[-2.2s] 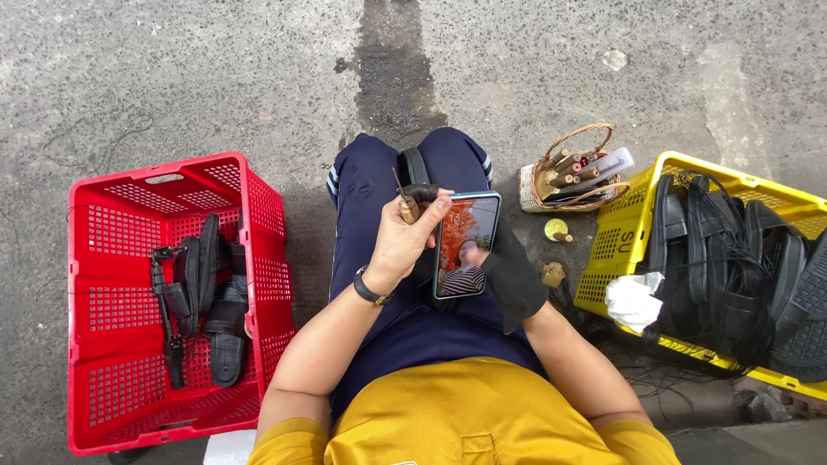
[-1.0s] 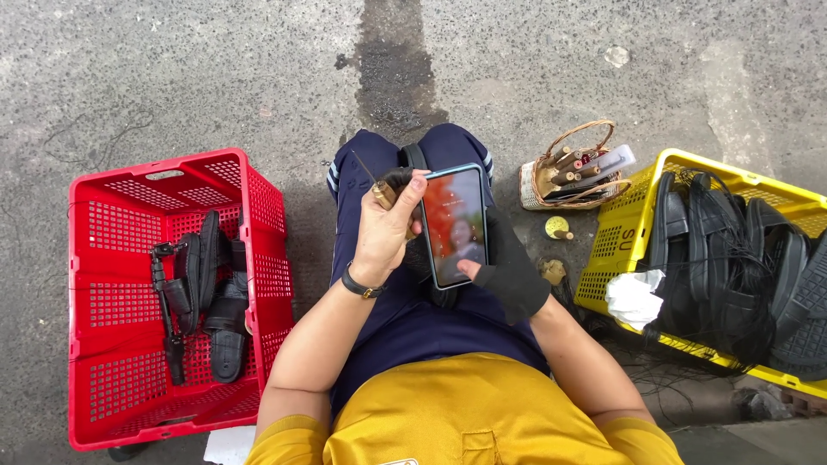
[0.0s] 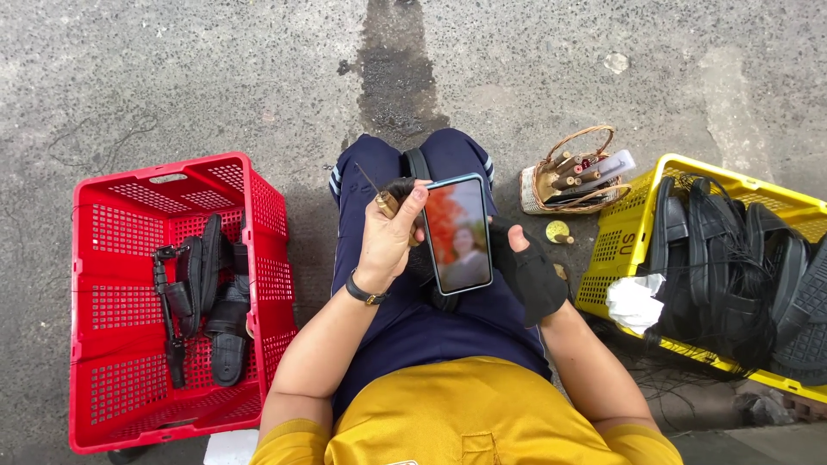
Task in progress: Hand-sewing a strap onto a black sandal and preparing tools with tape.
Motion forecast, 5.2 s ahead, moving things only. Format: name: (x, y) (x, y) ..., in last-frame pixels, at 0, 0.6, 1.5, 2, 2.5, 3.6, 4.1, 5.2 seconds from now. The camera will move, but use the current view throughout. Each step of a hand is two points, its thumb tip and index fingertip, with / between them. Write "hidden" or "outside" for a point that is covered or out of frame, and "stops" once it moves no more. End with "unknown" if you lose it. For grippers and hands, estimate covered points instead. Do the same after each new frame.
smartphone with light blue case: (457, 234) (457, 237) (474, 239) (440, 213) (438, 214) (459, 241) stops
wooden-handled sewing awl: (386, 203) (386, 203) (415, 220) (359, 194) (358, 194) (395, 207) (399, 210) (392, 210)
left hand: (423, 186)/(425, 182) (423, 186)/(426, 183) (459, 212)/(455, 198) (397, 176)/(401, 170) (393, 174)/(397, 169) (434, 194)/(434, 189) (440, 201)/(440, 195) (431, 197)/(432, 191)
right hand: (520, 222)/(479, 212) (488, 240)/(478, 210) (454, 240)/(485, 196) (452, 244)/(457, 214) (461, 252)/(460, 213) (478, 222)/(477, 212) (483, 225)/(484, 209) (452, 269)/(466, 215)

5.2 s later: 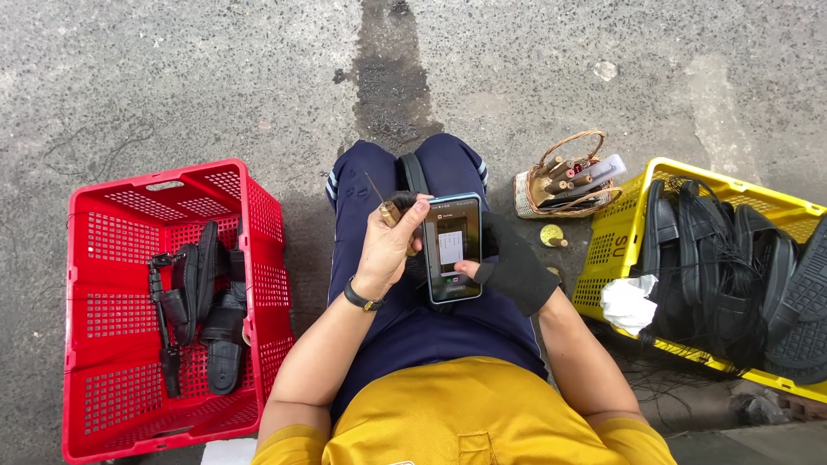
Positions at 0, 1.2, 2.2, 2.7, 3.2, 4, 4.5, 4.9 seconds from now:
smartphone with light blue case: (454, 248) (457, 231) (445, 219) (448, 222) (454, 225) (461, 225) (450, 211) (547, 135)
wooden-handled sewing awl: (389, 212) (380, 221) (382, 237) (385, 239) (391, 243) (398, 239) (382, 225) (467, 142)
left hand: (426, 199)/(428, 194) (412, 201)/(417, 196) (379, 208)/(383, 204) (383, 215)/(385, 204) (388, 223)/(390, 211) (402, 218)/(404, 205) (383, 203)/(382, 193) (481, 117)/(478, 115)
right hand: (448, 270)/(461, 217) (479, 234)/(478, 202) (491, 239)/(493, 192) (505, 241)/(510, 187) (503, 238)/(519, 182) (469, 237)/(487, 194) (626, 183)/(623, 171) (581, 134)/(575, 116)

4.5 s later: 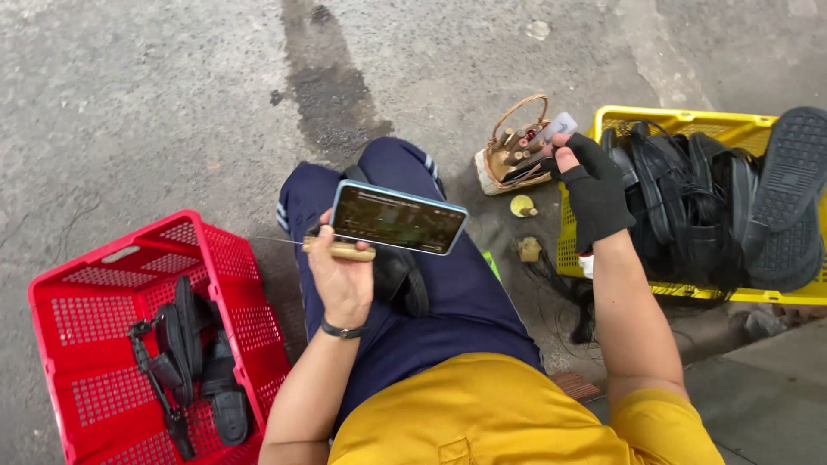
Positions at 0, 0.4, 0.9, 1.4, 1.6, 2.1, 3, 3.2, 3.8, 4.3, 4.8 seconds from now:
smartphone with light blue case: (398, 217) (472, 120) (471, 130) (495, 144) (505, 143) (505, 137) (507, 148) (507, 148) (507, 148) (486, 125) (491, 122)
wooden-handled sewing awl: (335, 248) (398, 144) (409, 124) (343, 116) stops
small wicker basket of tools: (519, 158) (519, 158) (519, 158) (519, 158) (519, 158) (519, 158) (519, 158) (519, 158) (515, 149) (493, 114) (498, 103)
left hand: (329, 225)/(327, 216) (406, 116)/(402, 114) (420, 91)/(424, 90) (344, 87)/(357, 87) (341, 86)/(357, 85) (339, 88)/(355, 85) (336, 91)/(352, 85) (342, 93)/(357, 86) (337, 96)/(352, 89) stops
right hand: (563, 148)/(559, 136) (504, 112)/(494, 94) (484, 121)/(478, 118) (505, 144)/(502, 145) (514, 144)/(514, 142) (507, 146)/(510, 146) (547, 135)/(554, 115) (550, 168)/(548, 112) (530, 132)/(529, 126) (507, 96)/(504, 94) (541, 128)/(522, 100)

